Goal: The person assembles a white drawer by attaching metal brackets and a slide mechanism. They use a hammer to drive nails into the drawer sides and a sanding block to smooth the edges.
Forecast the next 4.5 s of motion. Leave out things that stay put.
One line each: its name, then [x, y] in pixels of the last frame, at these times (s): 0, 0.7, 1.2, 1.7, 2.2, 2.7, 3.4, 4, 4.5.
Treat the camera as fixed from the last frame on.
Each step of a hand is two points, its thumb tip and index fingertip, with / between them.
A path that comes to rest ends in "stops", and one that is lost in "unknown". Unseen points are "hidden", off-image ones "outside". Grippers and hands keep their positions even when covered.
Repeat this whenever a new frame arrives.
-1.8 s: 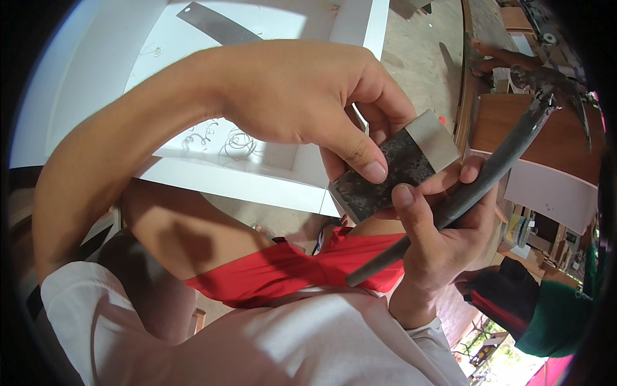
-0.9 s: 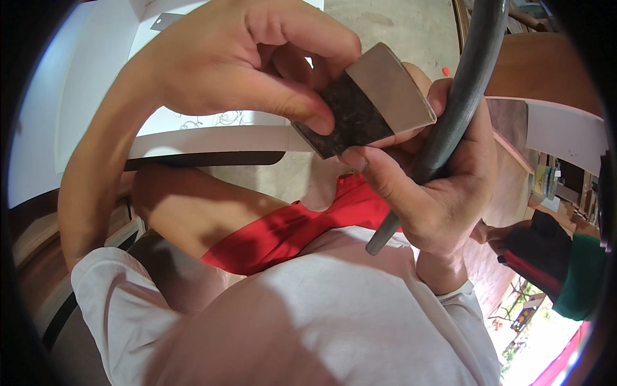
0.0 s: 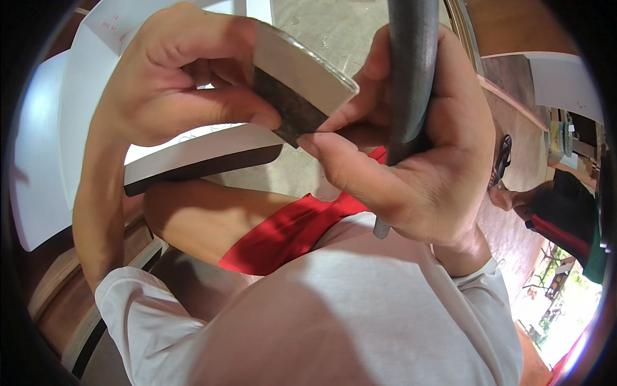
claw hammer: [413, 68] [551, 60] [549, 123] hidden [571, 112] [536, 110] hidden hidden hidden
flat metal scraper blade: [297, 85] [311, 103] [313, 106] [314, 112] [310, 114] [307, 107] [309, 93] [312, 104] [307, 104]
left hand: [248, 125]/[257, 104] [278, 138]/[281, 109] [276, 137]/[290, 108] [274, 143]/[293, 117] [277, 140]/[278, 117] [272, 138]/[304, 94] [263, 119]/[326, 49] [270, 130]/[303, 99] [272, 125]/[265, 111]
right hand: [317, 138]/[378, 38] [557, 93]/[502, 44] unknown

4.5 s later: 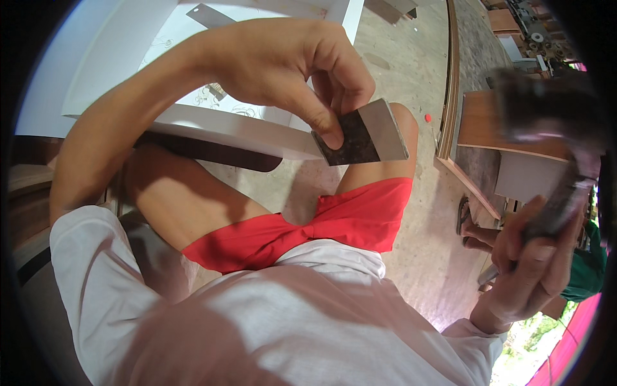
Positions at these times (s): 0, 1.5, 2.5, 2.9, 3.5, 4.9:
claw hammer: [561, 205] [359, 52] [352, 41] [364, 70] [353, 83] [433, 135]
flat metal scraper blade: [362, 135] [249, 159] [273, 139] [245, 55] [286, 152] [263, 147]
left hand: [330, 138]/[331, 126] [277, 165]/[282, 112] [292, 143]/[293, 132] [238, 65]/[257, 45] [288, 158]/[288, 130] [286, 156]/[273, 119]
right hand: [546, 236]/[557, 167] [367, 63]/[340, 67] [356, 47]/[328, 55] [328, 110]/[338, 72] [317, 154]/[327, 90] [434, 168]/[431, 126]

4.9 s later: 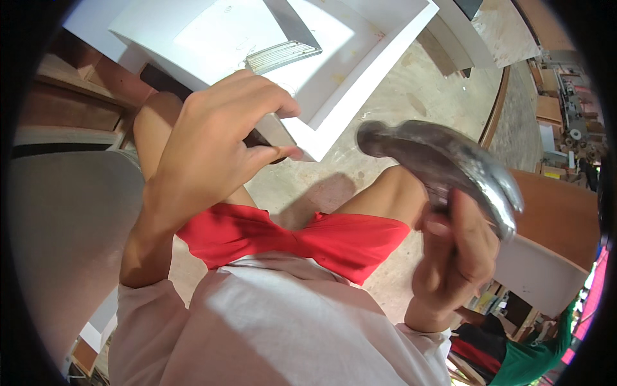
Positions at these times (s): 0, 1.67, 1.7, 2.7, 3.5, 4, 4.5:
claw hammer: [443, 183] [438, 173] [403, 159] [394, 105] [451, 34] [458, 10] [457, 3]
flat metal scraper blade: [270, 132] [273, 129] [273, 128] [288, 116] hidden hidden hidden
left hand: [289, 151]/[289, 108] [299, 153]/[274, 73] [299, 152]/[275, 75] [325, 126]/[280, 109] [325, 134]/[357, 87] [329, 124]/[360, 73] [322, 131]/[359, 74]
right hand: [432, 218]/[445, 173] [416, 198]/[416, 155] [408, 197]/[406, 156] [414, 135]/[408, 91] [455, 54]/[451, 24] [465, 21]/[458, 10] [462, 16]/[458, 5]

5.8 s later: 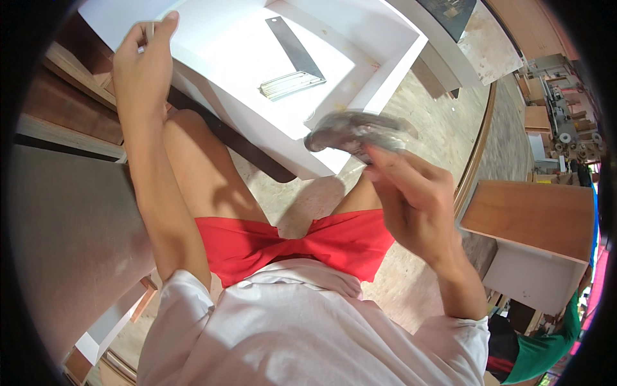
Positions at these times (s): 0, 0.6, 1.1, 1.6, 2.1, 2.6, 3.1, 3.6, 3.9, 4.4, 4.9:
claw hammer: [364, 147] [301, 82] [227, 40] [172, 22] [165, 9] outside outside outside outside outside outside
flat metal scraper blade: [148, 33] [148, 59] [148, 67] [149, 75] [150, 84] [133, 55] [147, 43] [150, 44] [148, 46] [145, 50] [175, 12]
left hand: [171, 17]/[162, 41] [151, 18]/[155, 30] [148, 16]/[151, 25] [148, 19]/[150, 38] [143, 40]/[154, 35] [148, 35]/[152, 33] [163, 27]/[163, 32] [158, 27]/[165, 23] [157, 27]/[166, 22] [154, 35]/[162, 29] [186, 1]/[172, 13]
right hand: [382, 170]/[368, 142] [327, 101]/[307, 67] [250, 40]/[230, 18] [191, 12]/[174, 6] [154, 1]/[154, 2] outside outside outside outside outside outside

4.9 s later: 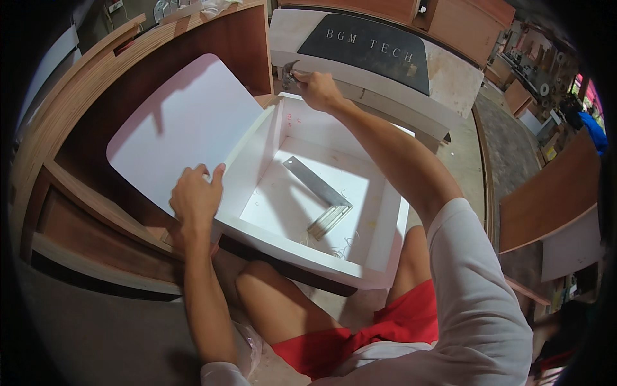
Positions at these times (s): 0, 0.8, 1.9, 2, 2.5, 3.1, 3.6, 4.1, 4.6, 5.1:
claw hammer: [296, 77] [285, 77] [420, 103] [459, 144] [454, 324] [439, 329] [440, 323] [421, 125] [412, 124] [415, 123]
left hand: [214, 168]/[204, 177] [217, 164]/[208, 179] [213, 165]/[200, 167] [220, 155]/[215, 144] [305, 103]/[310, 100] [377, 126]/[377, 123] [385, 122]/[371, 121] [367, 118]/[365, 117] stops
right hand: [302, 82]/[293, 73] [299, 84]/[287, 75] [415, 105]/[419, 100] [453, 149]/[455, 150] [452, 319]/[451, 328] [438, 328]/[436, 336] [439, 319]/[441, 318] [429, 135]/[422, 117] [422, 126]/[411, 112] [426, 131]/[414, 116]

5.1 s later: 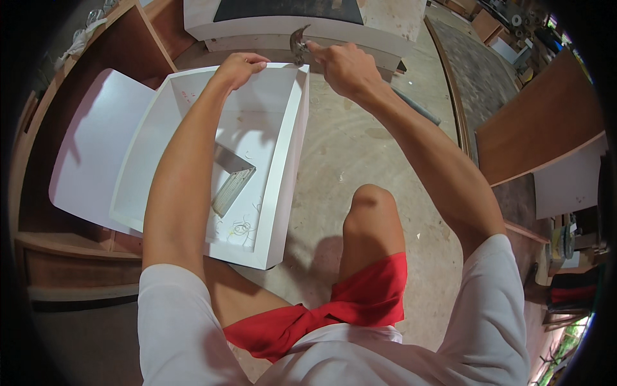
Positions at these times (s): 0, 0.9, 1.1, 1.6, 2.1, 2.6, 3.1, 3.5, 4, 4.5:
claw hammer: [311, 52] [406, 246] [398, 250] [399, 243] [399, 244] [401, 238] hidden hidden hidden hidden
flat metal scraper blade: hidden [235, 260] [235, 279] [231, 287] [228, 295] [224, 303] [109, 259] [121, 253] [136, 245] [131, 250]
left hand: [266, 63]/[268, 61] [259, 255]/[236, 256] [260, 271]/[240, 266] [266, 193]/[240, 204] [259, 244]/[241, 242] [253, 282]/[232, 258] [101, 219]/[106, 224] [109, 219]/[111, 211] [110, 217]/[114, 211] [103, 239]/[108, 231]
right hand: [327, 57]/[311, 44] [405, 244]/[405, 242] [397, 251]/[396, 250] [398, 243]/[397, 242] [397, 250]/[395, 248] [396, 250]/[392, 251] unknown

